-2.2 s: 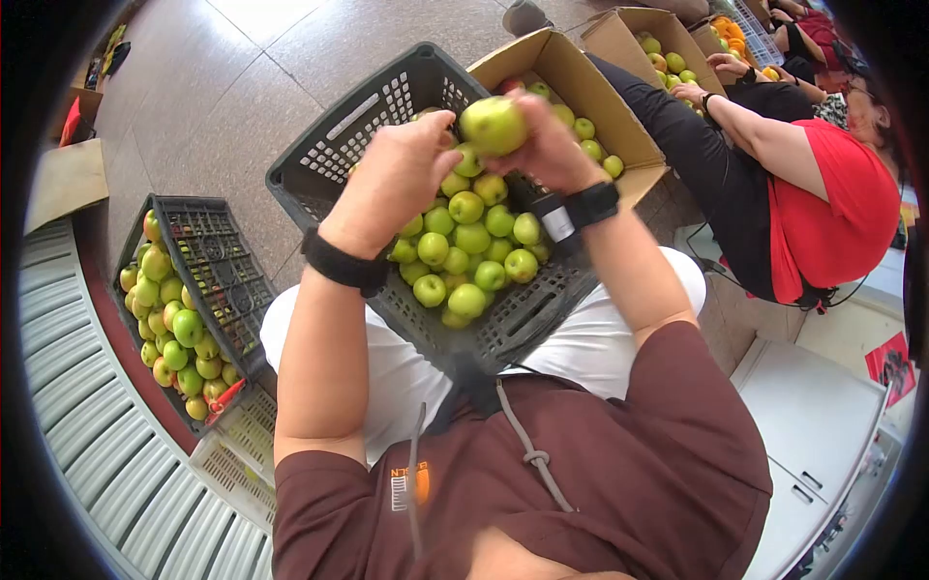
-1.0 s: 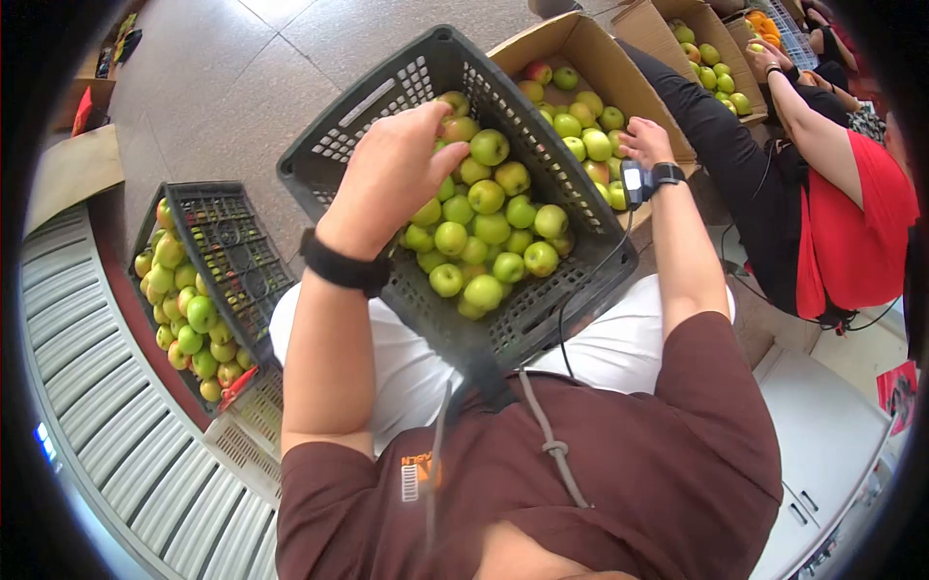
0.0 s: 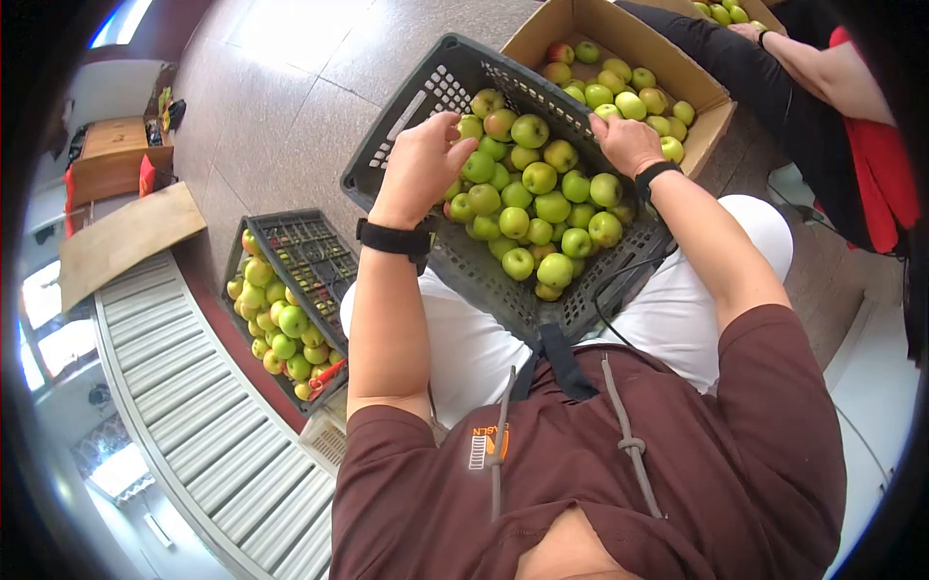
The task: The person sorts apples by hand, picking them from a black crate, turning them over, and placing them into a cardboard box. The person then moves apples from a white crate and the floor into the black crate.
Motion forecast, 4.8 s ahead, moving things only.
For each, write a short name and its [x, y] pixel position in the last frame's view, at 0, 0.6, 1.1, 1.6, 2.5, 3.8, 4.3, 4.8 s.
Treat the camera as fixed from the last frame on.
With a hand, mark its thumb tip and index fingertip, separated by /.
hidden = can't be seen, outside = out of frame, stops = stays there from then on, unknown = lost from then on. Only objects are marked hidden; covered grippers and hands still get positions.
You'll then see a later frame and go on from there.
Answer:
green apple: hidden hidden hidden hidden [522, 193] [548, 169] stops
pale green apple: hidden hidden hidden hidden hidden hidden [549, 230] [544, 203]
left hand: [469, 141]/[456, 119] [472, 157]/[460, 158] [487, 160]/[470, 159] [478, 171]/[477, 178] [524, 214]/[511, 213] [572, 247]/[561, 231] [570, 278]/[556, 244] [554, 209]/[539, 201]
right hand: [594, 119]/[611, 135] [609, 135]/[607, 137] stops

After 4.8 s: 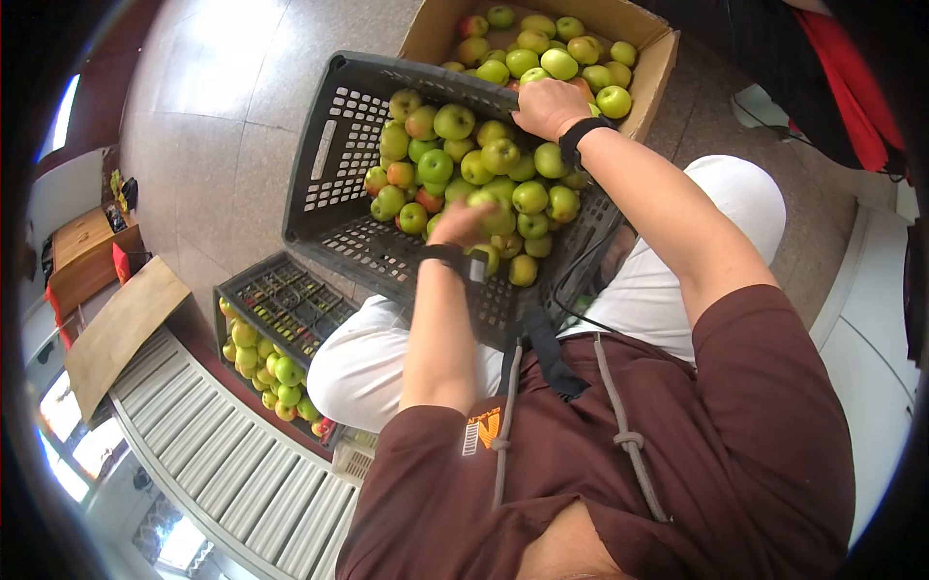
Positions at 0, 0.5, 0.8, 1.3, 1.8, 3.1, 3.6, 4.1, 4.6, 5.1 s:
pale green apple: [483, 203] [458, 154] stops
yellow-green apple: hidden hidden [564, 191] [557, 194] [514, 169] [474, 89] [466, 38] [487, 44] [486, 34] [495, 38]
left hand: [497, 204]/[483, 196] [499, 174]/[479, 172] [568, 210]/[572, 190] [556, 188]/[561, 176] [490, 164]/[517, 152] [474, 78]/[473, 74] [496, 46]/[452, 30] [505, 55]/[468, 35] [505, 45]/[466, 21] [484, 41]/[464, 32]
right hand: [530, 106]/[532, 107] [529, 108]/[532, 109] [530, 108]/[532, 109] [526, 109]/[531, 108] [529, 107]/[531, 106] [512, 110]/[527, 96] [510, 110]/[524, 99] [511, 111]/[526, 100] [483, 25]/[481, 34] [500, 41]/[498, 18]

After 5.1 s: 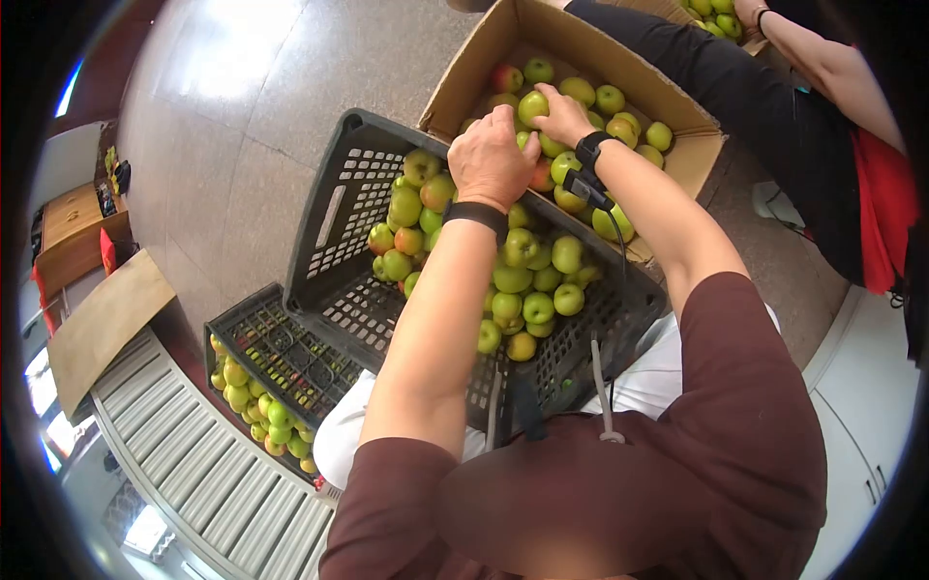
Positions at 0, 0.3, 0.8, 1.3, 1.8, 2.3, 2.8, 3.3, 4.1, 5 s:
green apple: hidden hidden hidden [477, 340] [456, 340] [588, 127] [564, 119] [541, 111] hidden hidden
left hand: [531, 136]/[510, 120] [519, 141]/[509, 131] [300, 366]/[333, 361] [188, 411]/[213, 407] [190, 420]/[219, 403] [219, 387]/[245, 367] [217, 351]/[250, 327] [220, 354]/[251, 333] [200, 398]/[224, 403] [185, 442]/[198, 437]
right hand: [539, 116]/[542, 85] [609, 102]/[608, 88] [539, 275]/[535, 275] [488, 344]/[475, 327] [443, 339]/[453, 329] [590, 120]/[581, 113] [556, 130]/[557, 91] [556, 116]/[530, 90] [432, 299]/[432, 284] [424, 311]/[401, 278]

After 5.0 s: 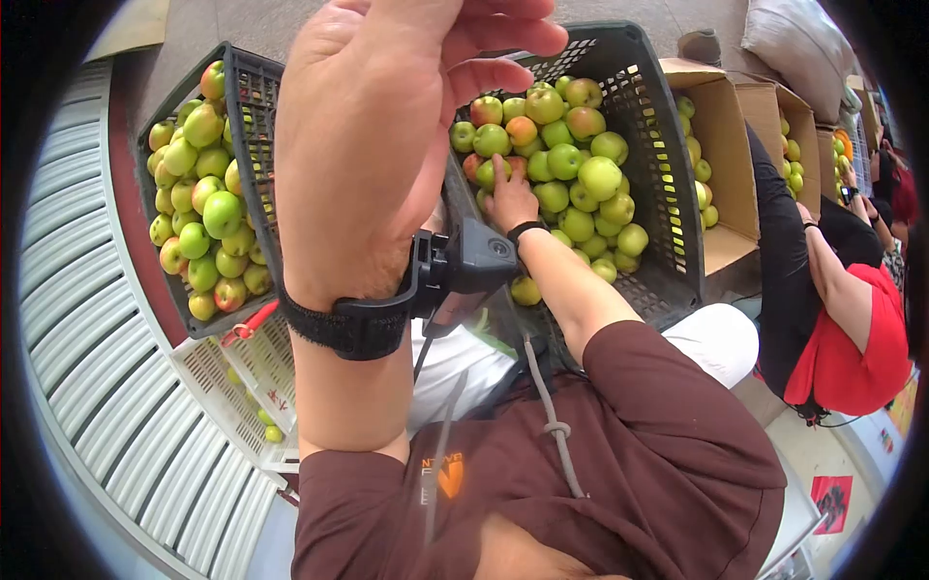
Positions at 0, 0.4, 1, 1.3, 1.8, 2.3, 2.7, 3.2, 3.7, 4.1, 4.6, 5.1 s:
pale green apple: [598, 178] [598, 178] [598, 178] [598, 178] [598, 178] [598, 178] [598, 178] [598, 178] [598, 178] [598, 178] [598, 178] [644, 183]
green apple: [492, 174] [520, 170] [685, 188] [718, 129] [705, 104] [698, 114] [730, 139] [702, 158] [720, 178] hidden hidden hidden
green apple: hidden [522, 210] [711, 303] [795, 234] [727, 182] [732, 178] [732, 178] hidden hidden hidden hidden hidden
left hand: outside [593, 57]/[572, 52] [710, 250]/[717, 178] [767, 181]/[748, 117] [758, 142]/[732, 88] [747, 113]/[719, 91] [752, 138]/[726, 115] [741, 88]/[732, 97] [733, 61]/[720, 70] [699, 24]/[689, 37] outside outside
right hand: [489, 200]/[498, 155] [521, 175]/[522, 165] [712, 197]/[657, 218] [783, 188]/[761, 165] [717, 164]/[718, 167] [746, 156]/[747, 153] [738, 150]/[721, 116] [697, 159]/[708, 149] [740, 185]/[742, 180] [680, 252]/[684, 244] [628, 201]/[639, 193] [586, 184]/[609, 149]

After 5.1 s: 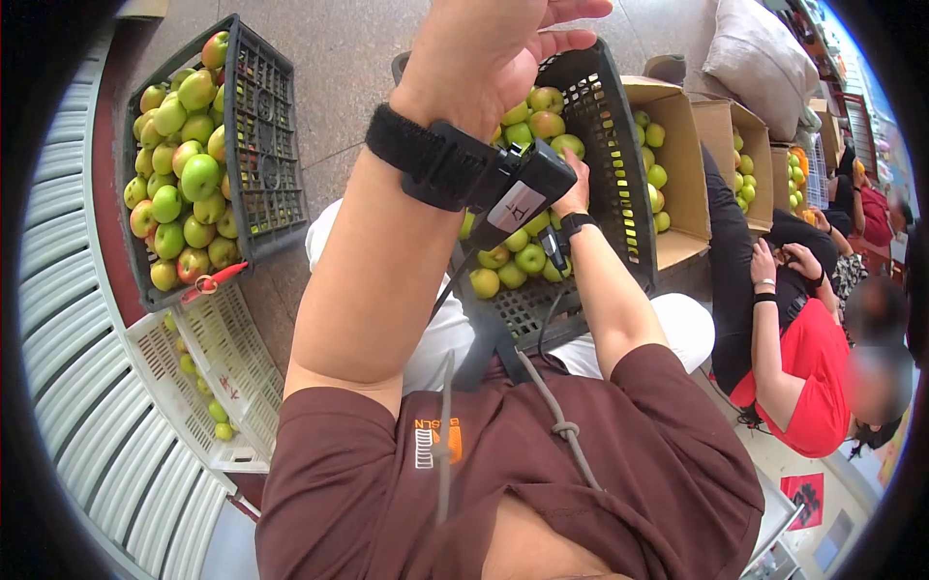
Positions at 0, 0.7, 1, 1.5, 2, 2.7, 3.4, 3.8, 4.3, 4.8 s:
pale green apple: [602, 174] [669, 180] [676, 213] [658, 235] [658, 235] hidden hidden hidden hidden hidden
white plastic crate: [208, 374] [208, 374] [208, 374] [208, 374] [208, 374] [208, 374] [206, 410] [224, 408] [287, 413] [286, 394]
left hand: outside outside outside outside/[606, 8] [603, 92]/[601, 100] [275, 413]/[253, 422] [244, 413]/[240, 416] [266, 409]/[260, 412] [355, 436]/[343, 435] [183, 348]/[174, 344]
right hand: [544, 178]/[567, 147] [697, 177]/[659, 167] [678, 202]/[675, 205] [675, 220]/[673, 219] [574, 306]/[560, 295] [534, 309]/[536, 295] [528, 300]/[536, 288] [522, 307]/[527, 292] stops

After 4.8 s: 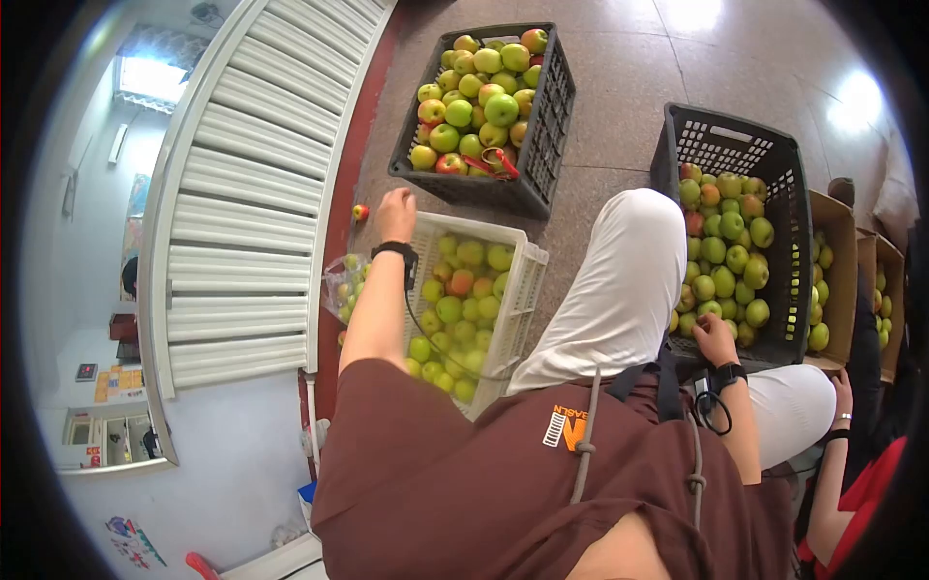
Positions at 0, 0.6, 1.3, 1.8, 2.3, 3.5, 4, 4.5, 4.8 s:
black crate full of apples: [486, 116] [485, 114] [487, 112] [488, 115] [492, 124] [489, 137] stops
left hand: [416, 198]/[409, 192] [495, 192]/[490, 173] [481, 181]/[481, 174] [486, 198]/[486, 191] [494, 212]/[494, 205] [484, 410]/[476, 407] [496, 396]/[486, 395] [506, 359]/[494, 360] [506, 361]/[496, 363]

